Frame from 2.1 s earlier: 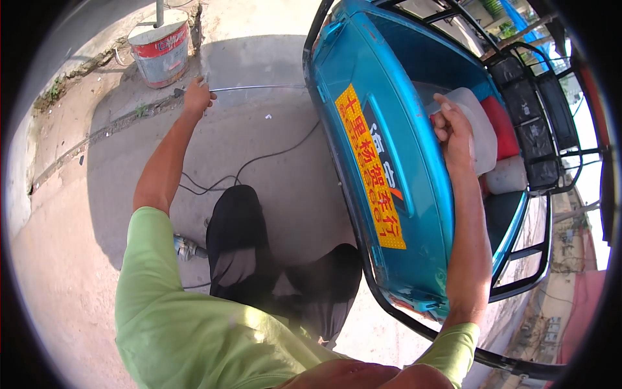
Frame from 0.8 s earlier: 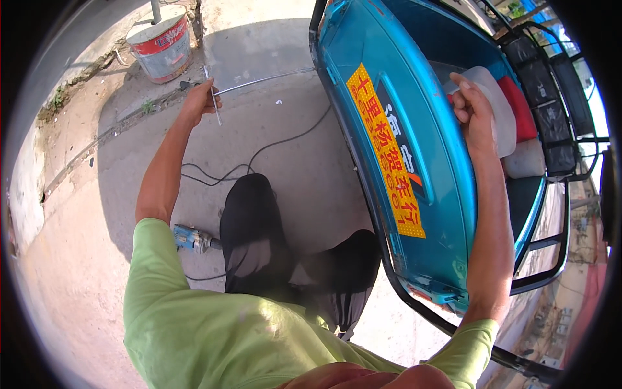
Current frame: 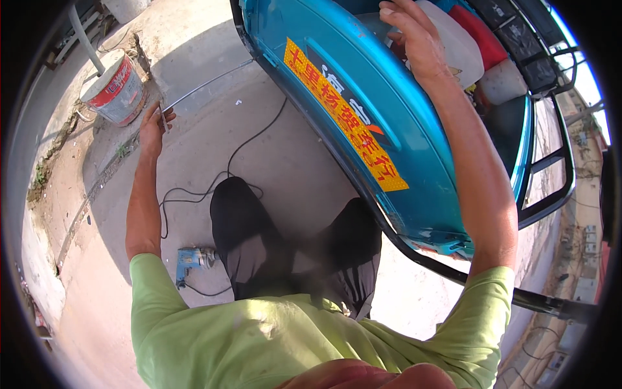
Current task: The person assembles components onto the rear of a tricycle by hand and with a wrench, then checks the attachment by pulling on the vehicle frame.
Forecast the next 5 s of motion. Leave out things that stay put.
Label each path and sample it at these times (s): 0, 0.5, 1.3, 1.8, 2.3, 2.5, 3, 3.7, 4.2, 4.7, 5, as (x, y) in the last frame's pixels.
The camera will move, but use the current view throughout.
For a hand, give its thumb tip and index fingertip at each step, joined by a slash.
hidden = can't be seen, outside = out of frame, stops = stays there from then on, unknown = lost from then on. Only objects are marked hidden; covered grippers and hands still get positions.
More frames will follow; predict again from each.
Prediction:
left hand: (158, 111)/(160, 102) (170, 107)/(162, 96) (165, 92)/(167, 114) (169, 96)/(172, 115) (162, 104)/(171, 114) (165, 108)/(172, 113) (166, 120)/(160, 104) (164, 105)/(162, 116) (161, 97)/(169, 116) (160, 113)/(156, 99) (168, 114)/(161, 97)
right hand: (392, 12)/outside (389, 9)/outside (392, 11)/outside (387, 11)/(386, 0) (390, 17)/outside (387, 17)/outside (386, 17)/outside (389, 15)/(383, 4) (388, 15)/(378, 6) stops

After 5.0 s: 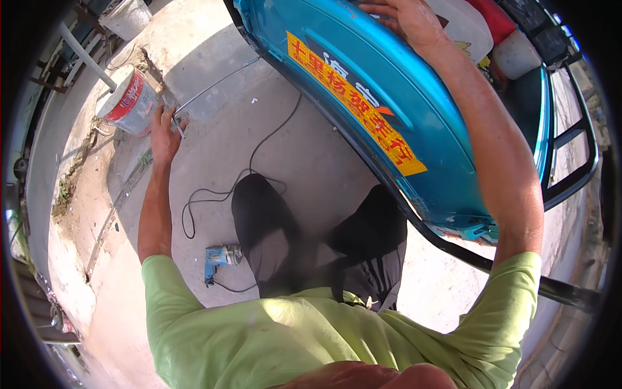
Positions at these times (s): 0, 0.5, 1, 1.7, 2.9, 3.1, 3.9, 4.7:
left hand: (184, 119)/(175, 104) (175, 96)/(181, 114) (173, 106)/(181, 116) (179, 117)/(180, 115) (185, 118)/(191, 122) (181, 126)/(179, 118) (189, 109)/(185, 117) (176, 108)/(188, 115)

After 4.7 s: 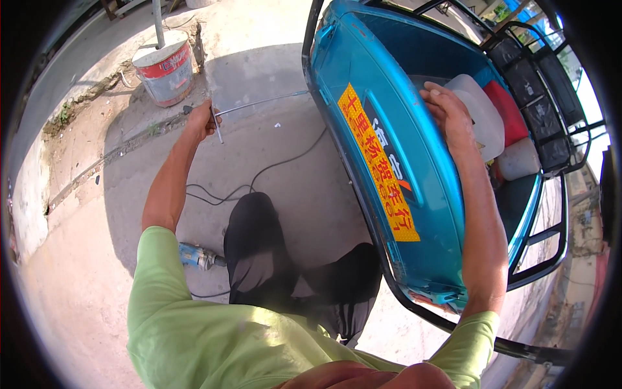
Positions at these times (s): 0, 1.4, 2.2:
left hand: (211, 99)/(219, 111) (214, 107)/(216, 127) (210, 111)/(210, 106)

